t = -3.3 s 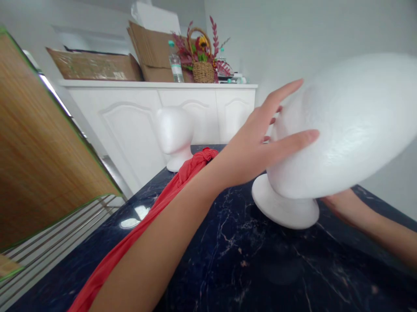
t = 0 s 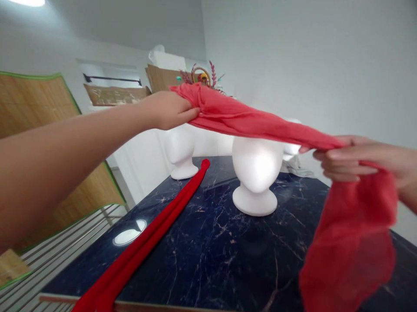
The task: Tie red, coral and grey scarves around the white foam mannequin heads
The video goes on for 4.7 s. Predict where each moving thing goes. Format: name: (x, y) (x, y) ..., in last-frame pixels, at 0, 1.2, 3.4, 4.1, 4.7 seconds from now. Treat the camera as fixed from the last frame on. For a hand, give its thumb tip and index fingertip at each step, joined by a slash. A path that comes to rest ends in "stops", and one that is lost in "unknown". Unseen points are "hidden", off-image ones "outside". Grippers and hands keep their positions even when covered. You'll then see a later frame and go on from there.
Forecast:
coral scarf: (287, 132) (221, 180) (251, 213) (248, 213) (245, 217)
right hand: (327, 154)/(322, 158) (308, 182)/(308, 182) (250, 220)/(244, 217) unknown

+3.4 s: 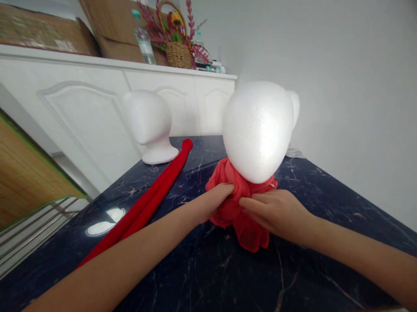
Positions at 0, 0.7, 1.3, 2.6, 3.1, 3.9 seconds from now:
white foam mannequin head: (257, 143) (257, 143) (257, 143) (257, 143) (257, 143) (319, 106)
coral scarf: (242, 199) (241, 198) (237, 204) (237, 198) (237, 201) (293, 166)

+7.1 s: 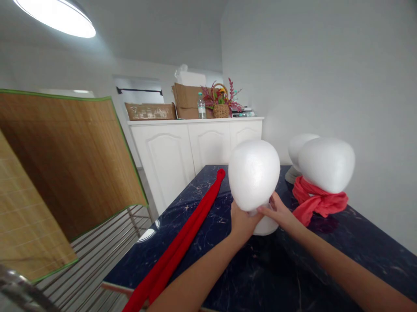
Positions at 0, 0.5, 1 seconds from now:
white foam mannequin head: (254, 181) (267, 188) (262, 189)
left hand: (266, 211)/(252, 193) (260, 218)/(244, 191) (235, 198)/(225, 184)
right hand: (257, 209)/(261, 187) (259, 217)/(269, 192) (259, 219)/(264, 196)

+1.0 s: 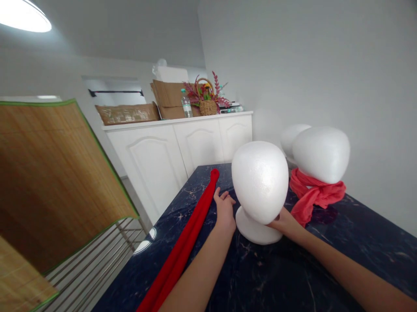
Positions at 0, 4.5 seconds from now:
red scarf: (186, 242) (286, 194)
right hand: (259, 220)/(261, 194) (307, 191)/(293, 188)

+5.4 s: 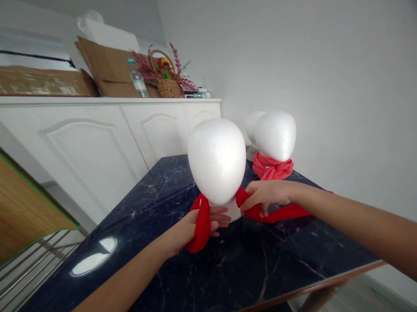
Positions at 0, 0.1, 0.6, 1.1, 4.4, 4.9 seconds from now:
red scarf: (248, 206) (237, 212) (218, 225) (221, 215) (233, 232) (236, 223)
left hand: (222, 225)/(228, 211) (227, 229)/(231, 214) (237, 230)/(234, 214) unknown
right hand: (242, 212)/(246, 214) (230, 217)/(232, 218) (223, 212)/(219, 214) (231, 240)/(215, 229) (245, 203)/(246, 204) (244, 201)/(250, 207)

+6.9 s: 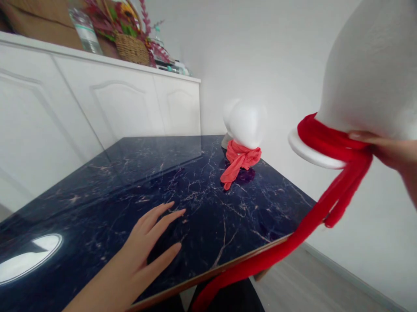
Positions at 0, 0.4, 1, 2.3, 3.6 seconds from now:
white foam mannequin head: (368, 91) (290, 145) (280, 149) stops
red scarf: (349, 156) (289, 185) (286, 188) stops
left hand: (174, 245)/(182, 215) (154, 261)/(164, 231) (156, 260)/(167, 231) (159, 260)/(169, 230) (159, 257)/(169, 229)
right hand: (340, 133)/(340, 126) (277, 173)/(281, 152) (319, 203)/(338, 176) (217, 232)/(213, 214) (217, 233)/(213, 215)

